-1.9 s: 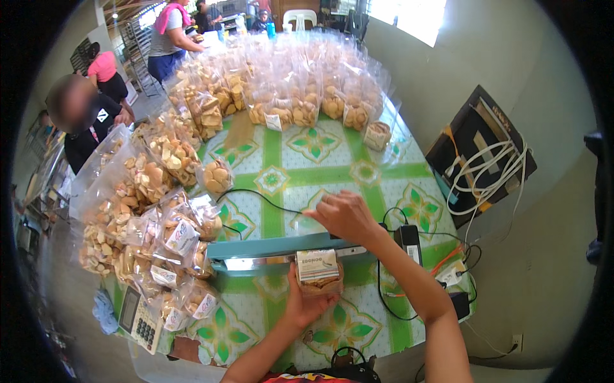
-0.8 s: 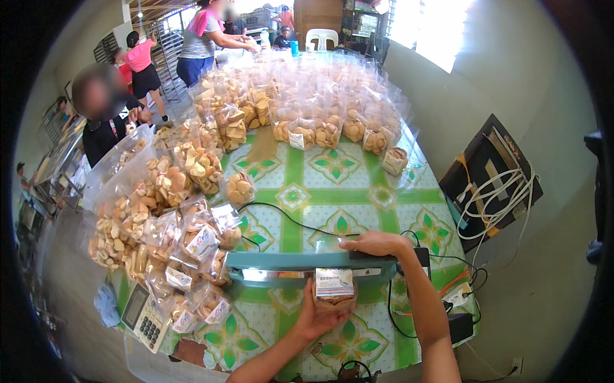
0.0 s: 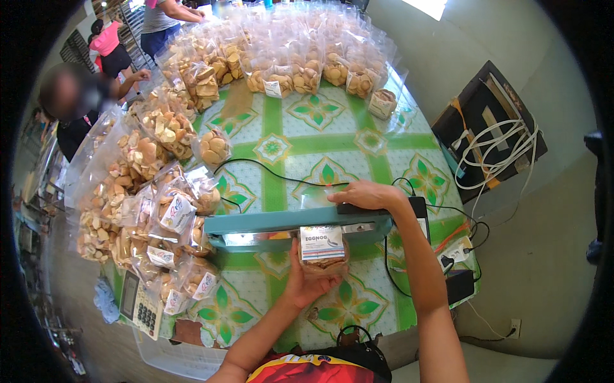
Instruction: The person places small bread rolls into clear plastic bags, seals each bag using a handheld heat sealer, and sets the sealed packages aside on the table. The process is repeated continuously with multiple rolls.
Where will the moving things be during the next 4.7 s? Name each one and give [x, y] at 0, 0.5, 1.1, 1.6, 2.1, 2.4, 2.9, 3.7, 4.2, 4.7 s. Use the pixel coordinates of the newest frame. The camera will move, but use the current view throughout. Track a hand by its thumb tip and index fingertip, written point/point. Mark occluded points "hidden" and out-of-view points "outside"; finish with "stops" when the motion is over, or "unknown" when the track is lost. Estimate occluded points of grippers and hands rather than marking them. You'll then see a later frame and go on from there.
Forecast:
labeled clear bag of rolls: [322, 251] [322, 249] [321, 254] [311, 299] [296, 278] [287, 289] [154, 183] [147, 185] stops
labeled clear bag of rolls: [361, 83] [361, 83] [361, 83] [361, 83] [361, 83] [361, 83] [361, 83] [361, 83] [364, 86] [383, 155]
labeled clear bag of rolls: [383, 103] [383, 103] [383, 103] [383, 103] [383, 103] [383, 103] [383, 103] [383, 103] [383, 103] [370, 118]
left hand: [291, 239]/[334, 240] [290, 240]/[333, 240] [288, 241]/[335, 242] [283, 281]/[318, 263] [295, 282]/[291, 277] [288, 291]/[286, 290] [148, 178]/[145, 176] [316, 307]/[317, 297] [321, 313]/[318, 307] [319, 305]/[320, 298]
right hand: [329, 197]/[342, 205] [328, 196]/[341, 204] [329, 217]/[326, 212] [313, 279]/[316, 274] [299, 280]/[300, 278] [339, 281]/[337, 281] [343, 284]/[346, 283] [404, 98]/[406, 86] [379, 71]/[383, 68] [376, 111]/[381, 111]

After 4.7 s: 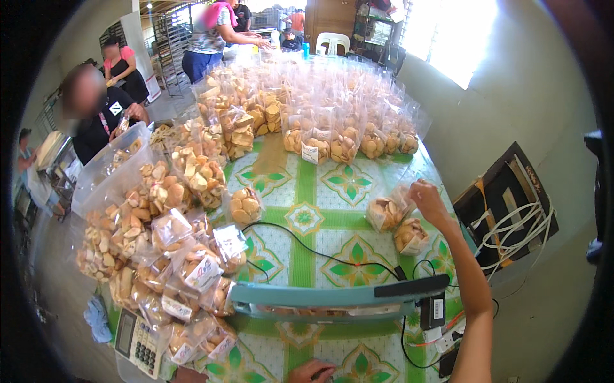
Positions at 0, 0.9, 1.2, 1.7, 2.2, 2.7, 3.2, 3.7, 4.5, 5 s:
labeled clear bag of rolls: [411, 237] [463, 339] [354, 362] [323, 349] [329, 358] [333, 347] [336, 343] [335, 347] [337, 345] [338, 340]
labeled clear bag of rolls: [383, 214] [382, 237] stops
labeled clear bag of rolls: [403, 199] [408, 219] stops
left hand: [332, 372]/[334, 366] [333, 369]/[330, 349] outside/[342, 331] [292, 364]/[314, 318] [321, 342]/[323, 339] [318, 344]/[321, 342] [326, 359]/[323, 348] [323, 348]/[324, 340] [326, 352]/[330, 344] [324, 324]/[321, 321]
right hand: [409, 193]/[414, 193] [478, 306]/[491, 306] outside [343, 340]/[334, 325] [348, 346]/[346, 340] [355, 346]/[354, 343] [352, 355]/[354, 351] [348, 344]/[348, 342] [353, 351]/[355, 346] [351, 343]/[351, 337]

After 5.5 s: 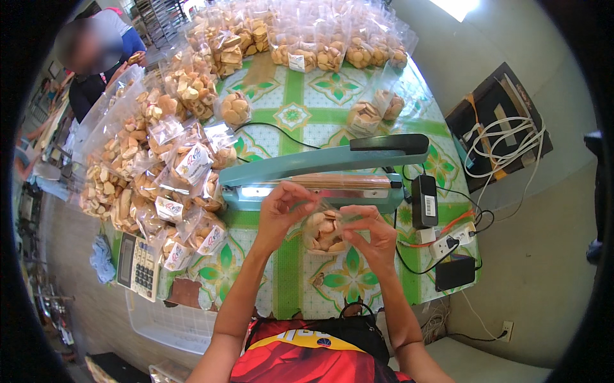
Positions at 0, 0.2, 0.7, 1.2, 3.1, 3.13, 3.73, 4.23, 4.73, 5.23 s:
left hand: [310, 207]/[307, 195] [312, 209]/[308, 196] [311, 211]/[310, 205] [314, 231]/[316, 224] [312, 233]/[304, 215] [314, 233]/[305, 215] [319, 230]/[314, 207] [320, 226]/[318, 218] [317, 228]/[315, 218] [316, 222]/[318, 213]
right hand: [344, 235]/[344, 228] [342, 233]/[345, 227] [344, 229]/[347, 226] [340, 226]/[342, 222] [334, 232]/[343, 220] [335, 231]/[345, 220] [338, 226]/[336, 222] [337, 225]/[338, 219] [330, 225]/[332, 220] [330, 224]/[321, 213]

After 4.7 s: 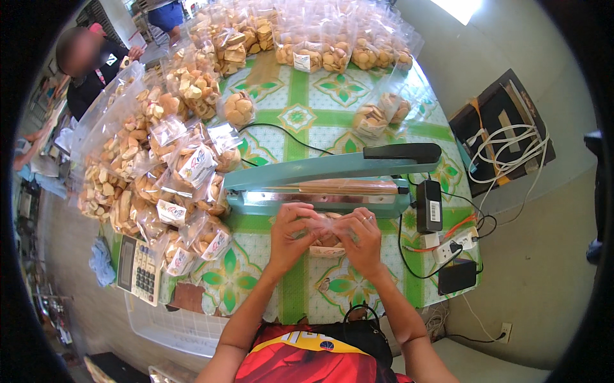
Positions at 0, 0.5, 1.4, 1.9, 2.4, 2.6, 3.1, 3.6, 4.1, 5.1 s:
labeled clear bag of rolls: [327, 237] [329, 236] [326, 240] [326, 240] [327, 243] [324, 246] [327, 259] [333, 213] stops
left hand: [323, 233]/[322, 223] [323, 227]/[325, 219] [324, 231]/[324, 221] [320, 234]/[320, 224] [318, 233]/[323, 216] [312, 232]/[319, 222] [296, 234]/[316, 221] [302, 199]/[345, 201] [302, 195]/[338, 205] [302, 198]/[336, 202]
right hand: [337, 230]/[339, 226] [337, 229]/[328, 218] [336, 227]/[336, 220] [335, 233]/[332, 220] [335, 230]/[330, 222] [330, 232]/[327, 226] [334, 250]/[334, 244] [332, 188]/[336, 178] [329, 186]/[335, 173] [375, 115]/[377, 127]

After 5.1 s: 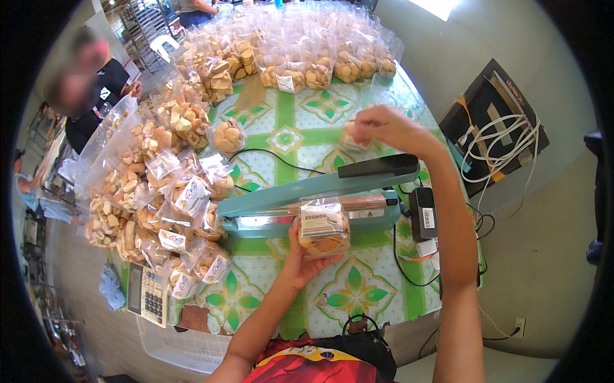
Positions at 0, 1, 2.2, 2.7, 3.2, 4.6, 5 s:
labeled clear bag of rolls: [323, 229] [321, 233] [321, 234] [321, 233] hidden [318, 283] [303, 267]
right hand: [354, 131]/[358, 142] [344, 174]/[357, 175] [342, 175]/[355, 176] [342, 175]/[354, 176] [342, 174]/[354, 176] [319, 262]/[321, 256] [305, 269]/[305, 265]

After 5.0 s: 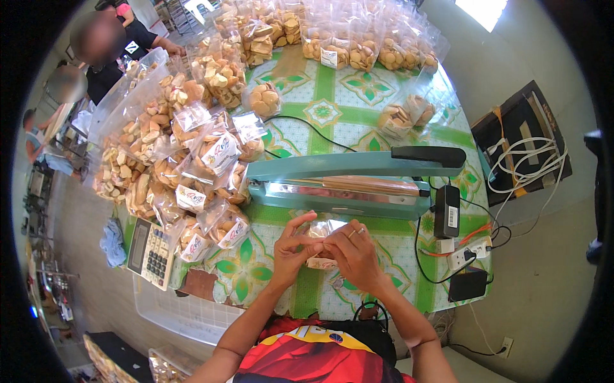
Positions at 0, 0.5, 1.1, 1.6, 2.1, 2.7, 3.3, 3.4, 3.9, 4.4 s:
labeled clear bag of rolls: [324, 244] [292, 239] [177, 175] stops
labeled clear bag of rolls: [395, 121] [395, 121] [395, 121] [400, 118] [456, 197] [330, 239] [329, 245] [329, 246] [340, 249] [343, 245]
left hand: [322, 248]/[323, 240] [263, 230]/[269, 226] [162, 183]/[138, 180] [326, 248]/[319, 227] [383, 281]/[350, 203] [332, 267]/[322, 212] [306, 215]/[320, 212] [313, 216]/[326, 215] [327, 224]/[331, 224] [329, 258]/[330, 242]
right hand: [329, 246]/[330, 242] [367, 242]/[370, 241] [446, 196]/[453, 189] [420, 100]/[416, 91] [536, 143]/[542, 141] [401, 232]/[402, 218] [357, 236]/[350, 220] [354, 237]/[347, 221] [362, 235]/[359, 232] [355, 266]/[362, 248]

